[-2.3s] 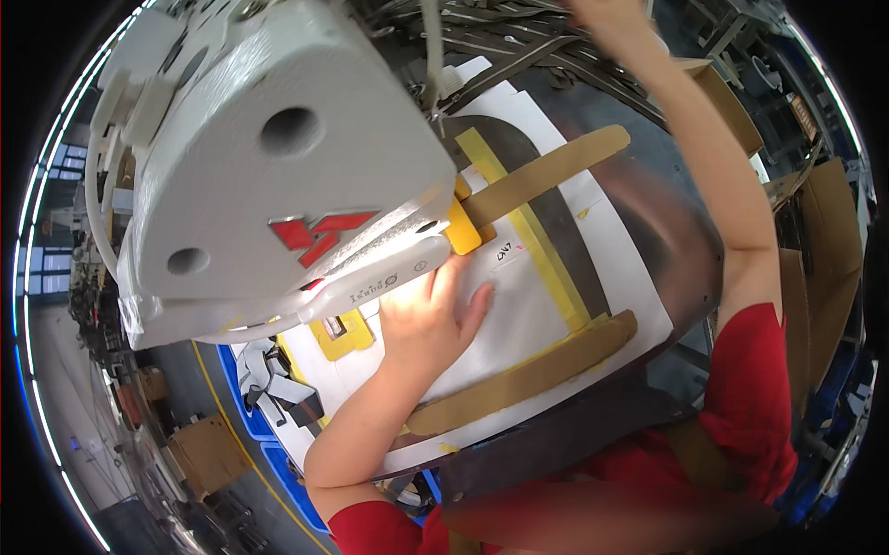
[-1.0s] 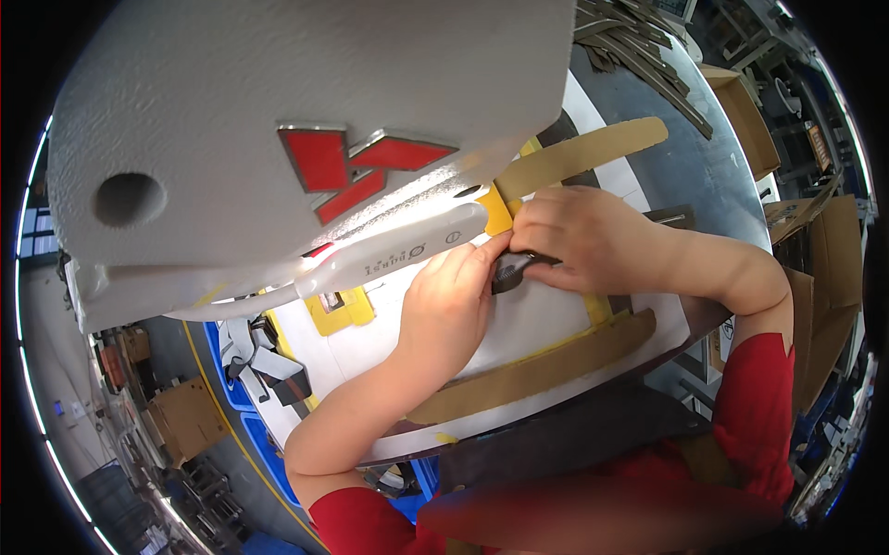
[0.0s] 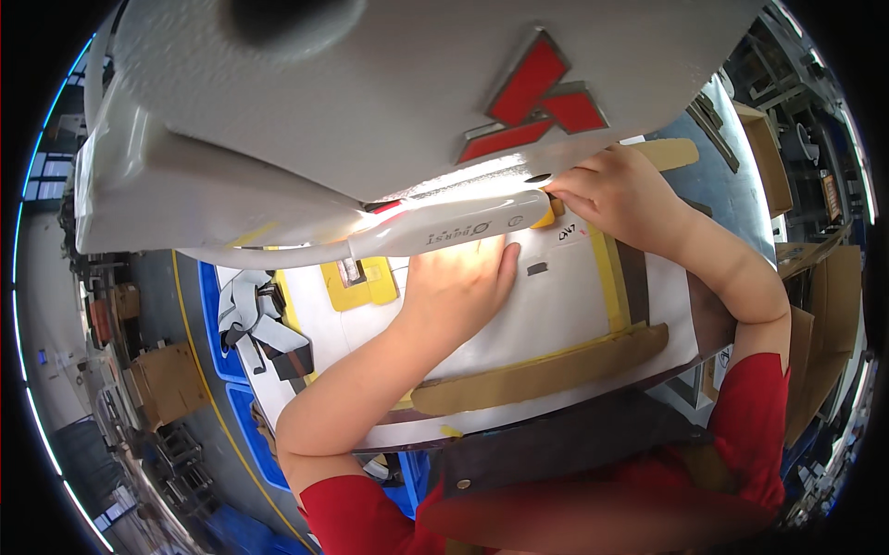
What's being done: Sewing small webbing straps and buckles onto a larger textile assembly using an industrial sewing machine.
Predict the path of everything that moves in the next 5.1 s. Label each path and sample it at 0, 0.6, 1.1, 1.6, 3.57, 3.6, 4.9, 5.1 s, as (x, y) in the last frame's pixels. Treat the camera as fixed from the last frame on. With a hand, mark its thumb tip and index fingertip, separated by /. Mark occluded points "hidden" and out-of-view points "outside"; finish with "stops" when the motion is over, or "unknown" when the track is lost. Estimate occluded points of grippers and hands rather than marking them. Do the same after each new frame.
tan fabric strip: (650, 154) (631, 155) (627, 160) (624, 160) (636, 157) (634, 158) (625, 157) (624, 157)
olive zipper: (702, 211) (682, 205) (681, 206) (678, 205) (664, 196) stops
black and grey webbing strap: hidden hidden (293, 208) (349, 297) hidden hidden hidden hidden
left hand: (506, 249)/(506, 210) (505, 247)/(502, 222) (305, 218)/(302, 212) (336, 316)/(333, 279) (480, 261)/(480, 218) (486, 262)/(489, 217) (497, 260)/(497, 206) (500, 260)/(497, 205)
right hand: (564, 197)/(562, 189) (556, 228)/(546, 192) (561, 225)/(555, 193) (559, 224)/(554, 195) (534, 233)/(518, 197) (534, 233)/(518, 196) (541, 235)/(526, 185) (541, 236)/(527, 186)

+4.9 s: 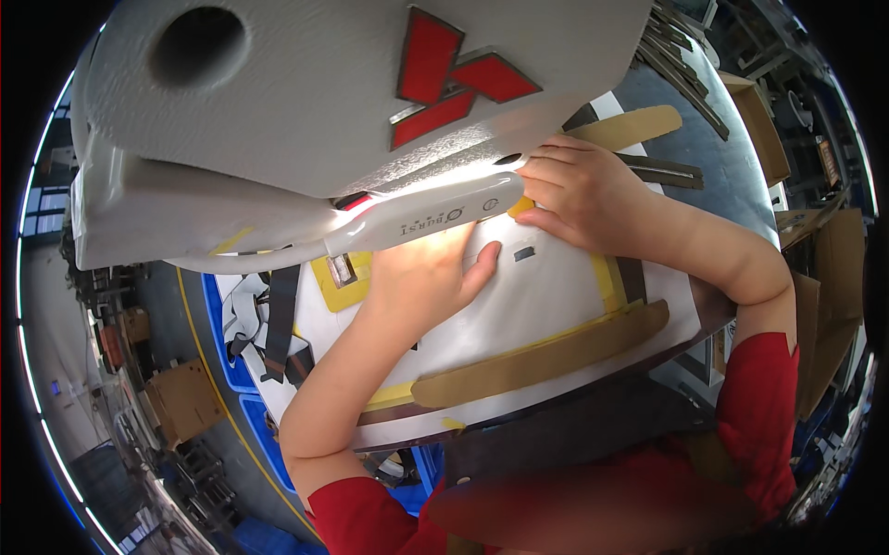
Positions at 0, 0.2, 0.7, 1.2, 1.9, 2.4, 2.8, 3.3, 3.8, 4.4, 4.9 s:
tan fabric strip: (604, 133) (603, 133) (605, 113) (620, 111) (605, 178) (591, 227) (632, 197) (642, 178) (648, 125) (532, 176) (646, 124)
olive zipper: (650, 169) (648, 169) (642, 146) (657, 147) (621, 180) (593, 205) (640, 185) (560, 252) (554, 192) (559, 187) (538, 168)
black and grey webbing strap: hidden hidden hidden (409, 300) (685, 204) (717, 133) (711, 145) (703, 136) (699, 116) (699, 112) (708, 112)
left hand: (487, 249)/(481, 196) (490, 249)/(481, 194) (477, 229)/(465, 198) (417, 211)/(403, 199) (558, 333)/(585, 324) (516, 272)/(502, 258) (521, 263)/(506, 249) (518, 252)/(508, 246) (514, 267)/(509, 204) (515, 263)/(504, 200) (523, 255)/(492, 177)
right hand: (529, 220)/(508, 172) (529, 221)/(509, 173) (520, 206)/(501, 161) (525, 154)/(521, 120) (660, 292)/(594, 295) (718, 127)/(713, 155) (531, 250)/(528, 226) (544, 236)/(567, 234) (537, 164)/(571, 158) (544, 165)/(574, 157) (536, 157)/(532, 146)

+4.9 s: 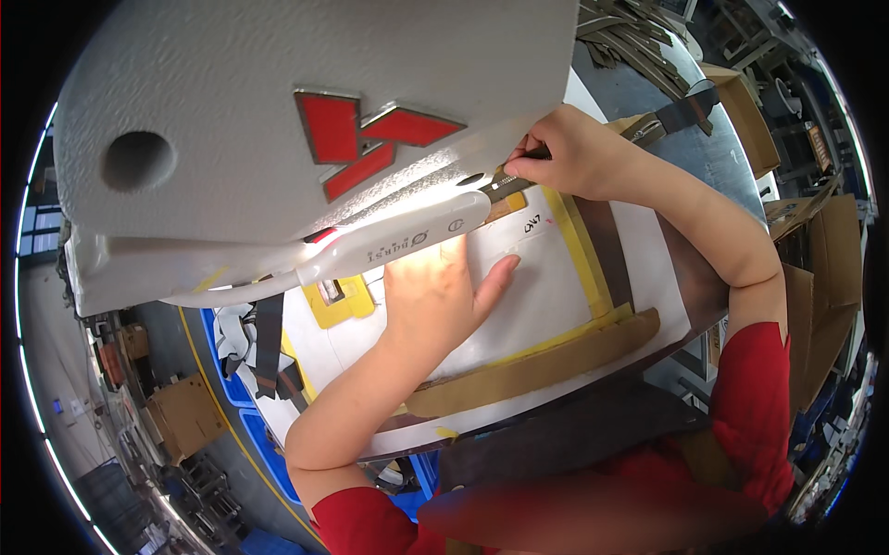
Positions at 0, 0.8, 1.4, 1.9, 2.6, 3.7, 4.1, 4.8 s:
tan fabric strip: (625, 126) (608, 124) (585, 132) (555, 177) (510, 243) (497, 258) (502, 251) (491, 263)
olive zipper: (517, 178) (528, 163) (618, 141) (579, 190) (519, 262) (512, 269) (516, 263) (505, 277)
black and grey webbing strap: (689, 110) (685, 113) (686, 114) (693, 103) (461, 336) (420, 313) (432, 298) (465, 315)
left hand: (505, 265)/(470, 190) (489, 261)/(469, 203) (483, 260)/(470, 205) (683, 162)/(681, 142) (439, 357)/(450, 355) (415, 268)/(415, 254) (432, 219)/(423, 199) (463, 263)/(461, 213)
right hand: (514, 167)/(509, 155) (509, 172)/(509, 157) (515, 217)/(499, 182) (510, 189)/(481, 176) (516, 188)/(493, 178) (518, 189)/(491, 175) (517, 196)/(492, 179) (497, 229)/(480, 191)

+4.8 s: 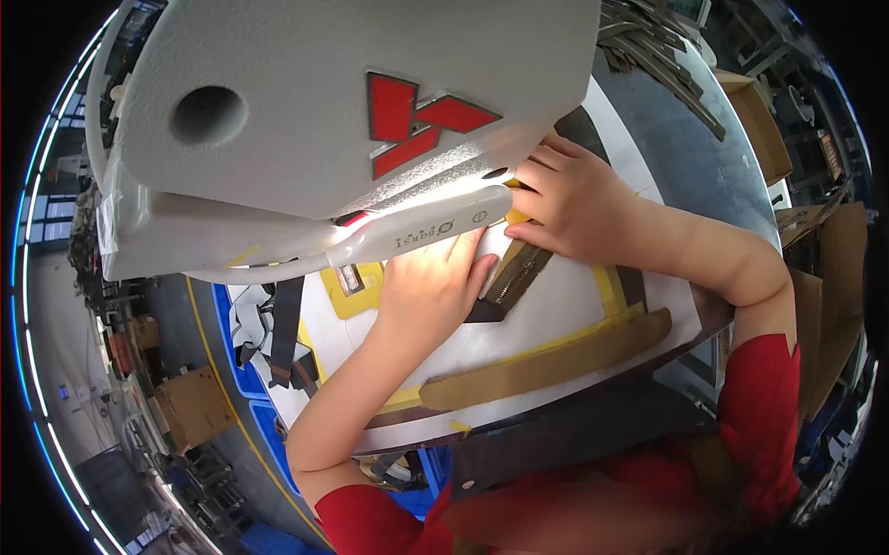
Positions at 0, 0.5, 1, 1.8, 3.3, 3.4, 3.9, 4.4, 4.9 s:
olive zipper: (522, 275) (521, 273) (520, 271) (514, 258) hidden hidden hidden hidden hidden
black and grey webbing strap: (482, 311) (480, 309) (478, 308) (474, 291) hidden hidden hidden hidden hidden
tan fabric strip: (547, 369) (547, 369) (547, 369) (547, 369) (524, 363) (521, 383) (509, 376) (560, 335) (589, 220)
left hand: (482, 260)/(481, 211) (487, 252)/(481, 201) (490, 252)/(482, 200) (476, 229)/(468, 209) (357, 408)/(337, 391) (468, 397)/(459, 366) (510, 399)/(503, 353) (534, 336)/(527, 319) (518, 252)/(511, 239)
right hand: (516, 228)/(500, 190) (524, 222)/(501, 194) (526, 227)/(507, 191) (519, 210)/(502, 177) (581, 336)/(574, 328) (582, 352)/(566, 343) (574, 364)/(565, 360) (556, 310)/(557, 303) (544, 243)/(548, 228)

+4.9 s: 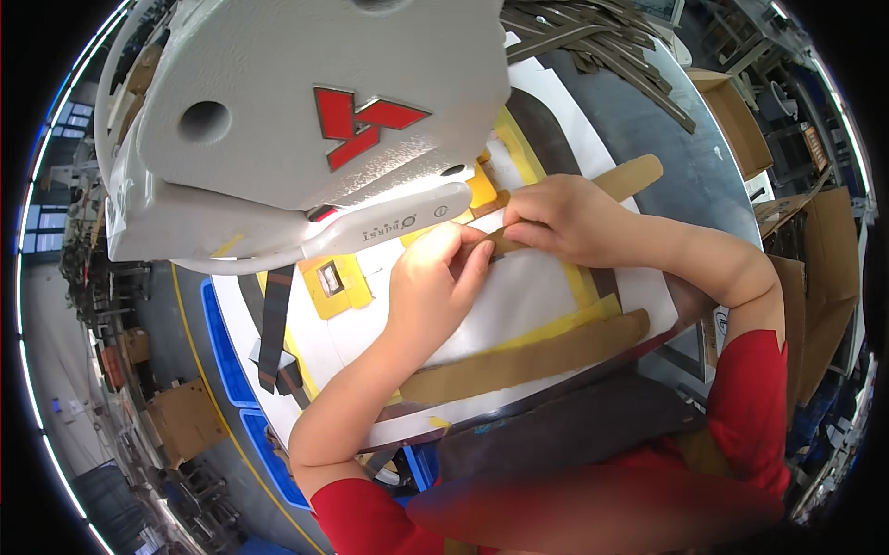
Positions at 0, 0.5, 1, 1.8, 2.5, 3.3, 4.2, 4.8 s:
tan fabric strip: (556, 215) (509, 162) (541, 158) (549, 155) (549, 155) (549, 155) (549, 155) (583, 136)
olive zipper: hidden hidden hidden (740, 54) (507, 266) (507, 197) (511, 198) (566, 183)
left hand: (489, 250)/(482, 238) (489, 272)/(473, 212) (483, 257)/(461, 210) (505, 270)/(501, 248) (477, 260)/(492, 229) (463, 248)/(465, 210) stops
right hand: (513, 240)/(517, 226) (491, 172)/(500, 161) (573, 128)/(596, 109) unknown

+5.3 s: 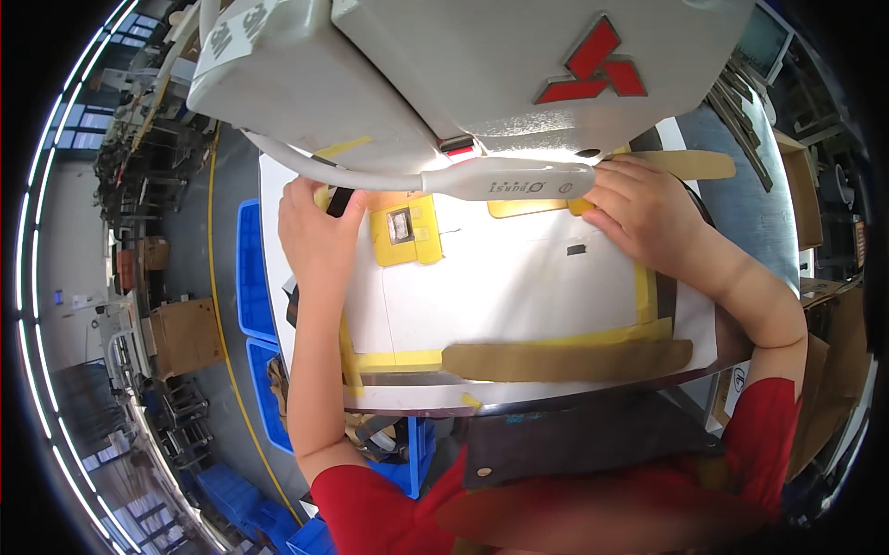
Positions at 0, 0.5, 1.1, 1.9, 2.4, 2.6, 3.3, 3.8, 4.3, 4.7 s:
tan fabric strip: (664, 164) (662, 162) (668, 163) (670, 161) (666, 160) (664, 161) (669, 140) (661, 174) (652, 210) (642, 239)
olive zipper: (699, 205) (693, 203) (691, 200) (692, 198) (695, 200) (694, 200) (703, 187) (594, 199) (629, 205) (661, 211)
black and grey webbing strap: (338, 203) (392, 269) (379, 234) (381, 230) (381, 228) (379, 229) (366, 219) (399, 246) (764, 222) (789, 173)
left hand: (363, 186)/(335, 179) (513, 224)/(513, 204) (493, 188)/(489, 172) (536, 239)/(540, 188) (537, 239)/(542, 189) (540, 240)/(541, 191) (512, 204)/(514, 186) (510, 216)/(503, 209) (623, 334)/(649, 304) (562, 260)/(558, 247)
right hand: (592, 218)/(592, 195) (582, 218)/(577, 190) (577, 219)/(560, 186) (576, 222)/(560, 182) (580, 222)/(571, 177) (581, 223)/(572, 179) (582, 188)/(573, 150) (619, 210)/(625, 191) (696, 284)/(650, 261) (771, 159)/(759, 182)

